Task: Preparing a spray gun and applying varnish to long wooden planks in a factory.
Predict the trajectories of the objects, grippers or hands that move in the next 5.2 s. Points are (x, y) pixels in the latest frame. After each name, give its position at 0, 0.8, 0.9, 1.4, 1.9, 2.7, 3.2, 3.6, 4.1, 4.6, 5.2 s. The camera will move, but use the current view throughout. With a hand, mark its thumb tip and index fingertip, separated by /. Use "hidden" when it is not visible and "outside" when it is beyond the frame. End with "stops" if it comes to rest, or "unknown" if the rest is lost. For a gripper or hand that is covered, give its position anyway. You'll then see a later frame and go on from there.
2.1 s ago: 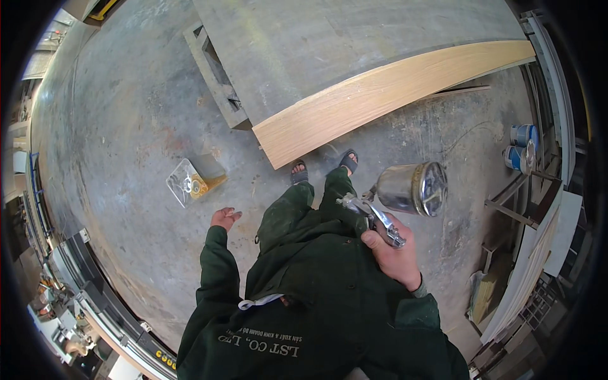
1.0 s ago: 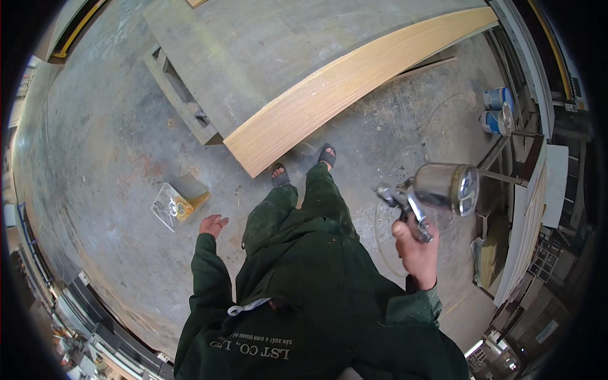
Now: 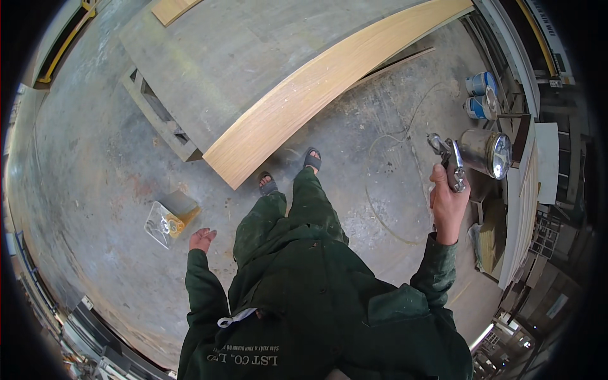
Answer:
metal spray gun with cup: (469, 158) (362, 211) (367, 204) (465, 160) (397, 182) (410, 173) (460, 181) (445, 173) (445, 142) (461, 118) (454, 108)
long light oak plank: (321, 81) (321, 81) (321, 81) (321, 81) (321, 81) (321, 81) (321, 81) (393, 44) (409, 40) (432, 33) (424, 17)
right hand: (438, 165)/(438, 178) (341, 259)/(342, 236) (345, 254)/(347, 231) (437, 177)/(437, 189) (371, 227)/(380, 227) (383, 212)/(391, 218) (429, 184)/(427, 198) (419, 174)/(411, 180) (423, 144)/(415, 151) (443, 121)/(436, 126) (438, 109)/(429, 113)

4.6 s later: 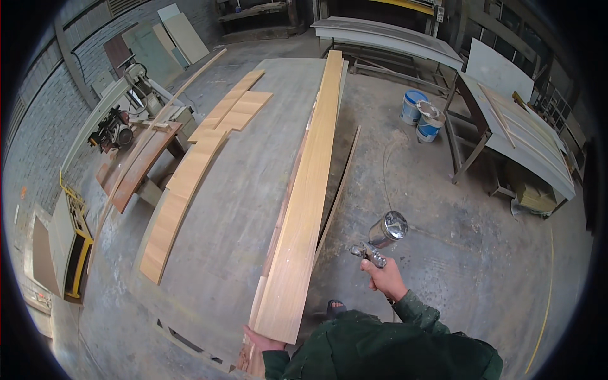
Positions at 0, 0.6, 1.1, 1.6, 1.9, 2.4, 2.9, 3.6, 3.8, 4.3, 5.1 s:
metal spray gun with cup: (380, 237) (375, 226) (344, 243) (408, 250) (444, 243) (450, 168) (420, 104) (400, 64) (387, 48) (364, 45) (365, 35)
long light oak plank: (311, 185) (296, 179) (274, 204) (239, 199) (246, 178) (265, 140) (274, 129) (271, 123) (262, 132) stops
left hand: (243, 327)/(258, 310) (220, 349)/(227, 345) outside (157, 318)/(174, 321) (201, 295)/(197, 298) (303, 239)/(275, 222) (293, 144)/(279, 139) (286, 111)/(272, 106) (294, 111)/(285, 112) (333, 122)/(310, 119) unknown
right hand: (364, 262)/(365, 265) (360, 246)/(359, 252) (330, 267)/(332, 273) (387, 269)/(387, 273) (425, 254)/(421, 261) (438, 181)/(438, 188) (412, 114)/(415, 120) (394, 69)/(397, 74) (384, 54)/(385, 58) (364, 50)/(365, 53) (361, 43)/(364, 45)

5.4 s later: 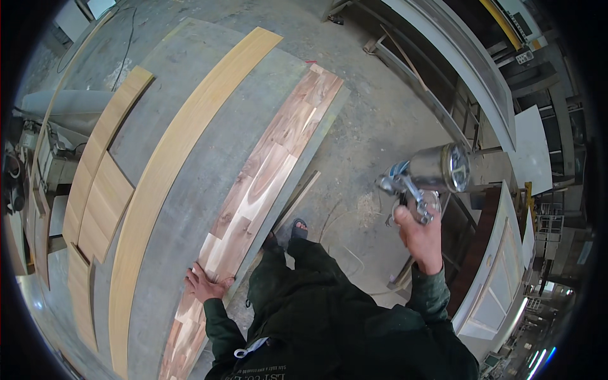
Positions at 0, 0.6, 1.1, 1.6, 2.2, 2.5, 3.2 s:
metal spray gun with cup: (424, 178) (428, 128) (438, 94) (420, 120) (347, 208) (378, 179) (429, 102)
right hand: (396, 210)/(406, 219) (410, 152)/(419, 166) (421, 108)/(425, 124) (398, 145)/(411, 158) (333, 255)/(333, 237) (359, 218)/(366, 217) (409, 118)/(414, 131)

